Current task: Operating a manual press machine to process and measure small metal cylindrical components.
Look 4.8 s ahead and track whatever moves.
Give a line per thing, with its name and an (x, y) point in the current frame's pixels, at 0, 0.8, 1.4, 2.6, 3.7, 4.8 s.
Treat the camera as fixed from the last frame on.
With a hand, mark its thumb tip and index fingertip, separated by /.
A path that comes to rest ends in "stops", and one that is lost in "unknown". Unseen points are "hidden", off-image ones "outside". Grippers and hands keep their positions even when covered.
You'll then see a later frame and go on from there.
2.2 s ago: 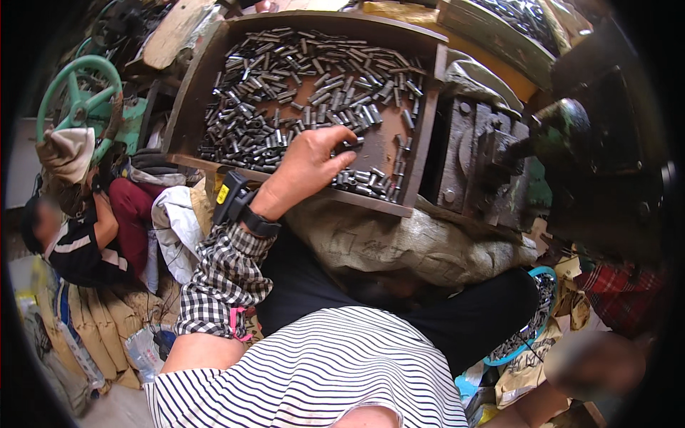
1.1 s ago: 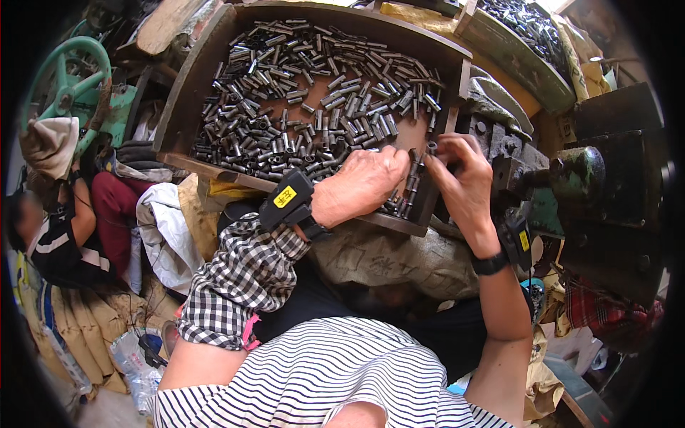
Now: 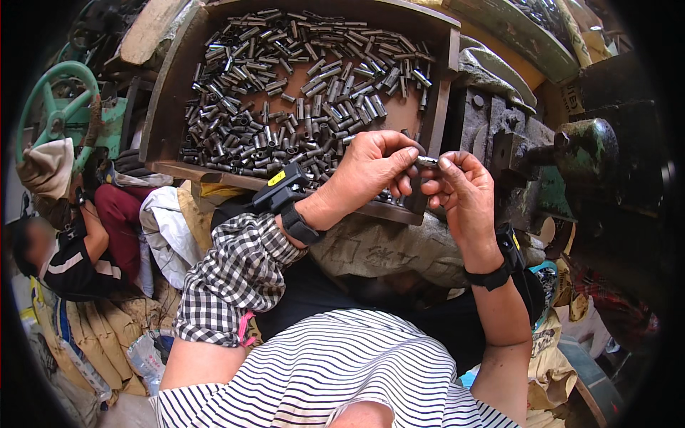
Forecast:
green press handwheel with red plaid cloth: (614, 302) (614, 302) (614, 302) (614, 302) (614, 302) (658, 215)
small metal sleeve: (428, 162) (392, 170) hidden hidden hidden hidden
small metal sleeve: hidden hidden hidden (418, 157) (416, 173) (451, 186)
left hand: (416, 152)/(421, 155) (383, 183)/(403, 145) (352, 148)/(345, 136) (398, 152)/(397, 151) (406, 171)/(407, 169) (435, 182)/(435, 174)
right hand: (449, 160)/(445, 160) (403, 155)/(404, 157) (385, 105)/(395, 101) (429, 158)/(428, 156) (429, 167)/(430, 160) (622, 328)/(630, 309)

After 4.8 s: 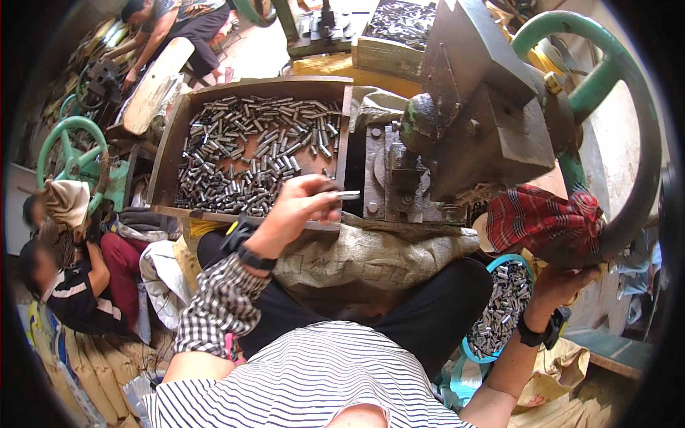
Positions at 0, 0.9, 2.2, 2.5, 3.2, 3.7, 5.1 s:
green press handwheel with red plaid cloth: (589, 144) hidden hidden hidden (473, 207) stops
small metal sleeve: (348, 195) (390, 164) (390, 162) (394, 162) hidden hidden hidden
left hand: (333, 193)/(336, 190) (383, 163)/(386, 162) (384, 161)/(388, 160) (391, 160)/(392, 159) (316, 197)/(309, 188) (304, 209)/(302, 199) (315, 176)/(325, 174)

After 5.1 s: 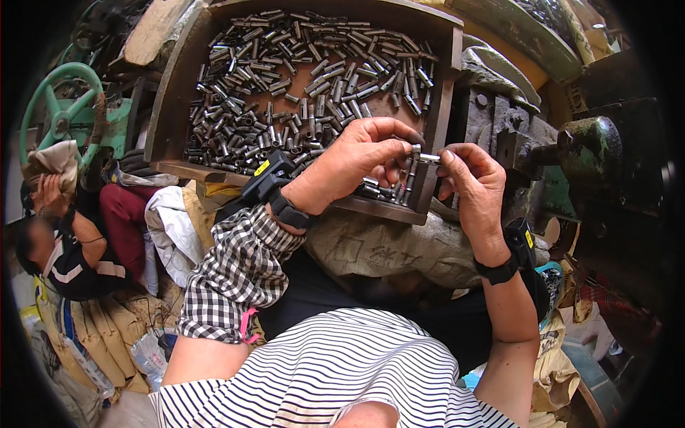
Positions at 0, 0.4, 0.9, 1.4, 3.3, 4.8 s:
left hand: (409, 145)/(418, 142) (408, 143)/(417, 143) (408, 139)/(416, 143) (407, 140)/(414, 145) (388, 186)/(373, 176) (407, 147)/(414, 148)
right hand: (447, 154)/(442, 154) (451, 151)/(444, 154) (451, 151)/(445, 154) (448, 153)/(443, 156) (426, 181)/(434, 168) (437, 174)/(434, 175)

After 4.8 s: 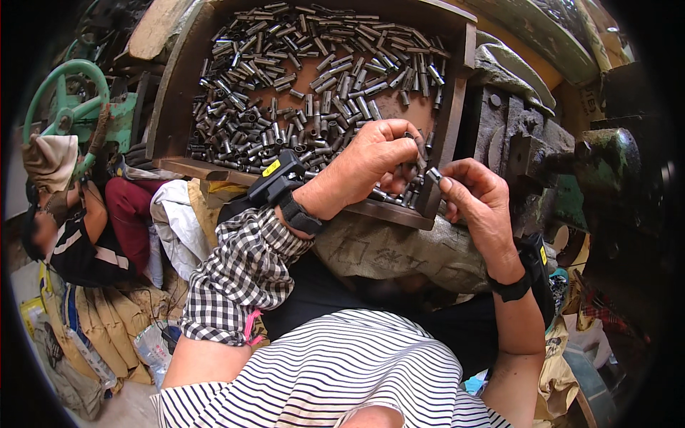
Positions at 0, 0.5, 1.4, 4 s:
green press handwheel with red plaid cloth: (612, 312) (612, 312) hidden (630, 336)
small metal sleeve: (435, 175) (436, 167) (436, 196) (514, 152)
left hand: (415, 148)/(423, 149) (420, 150)/(431, 152) (426, 200)/(430, 193) (515, 153)/(511, 149)
right hand: (446, 178)/(443, 178) (454, 170)/(446, 170) (451, 187)/(450, 190) unknown

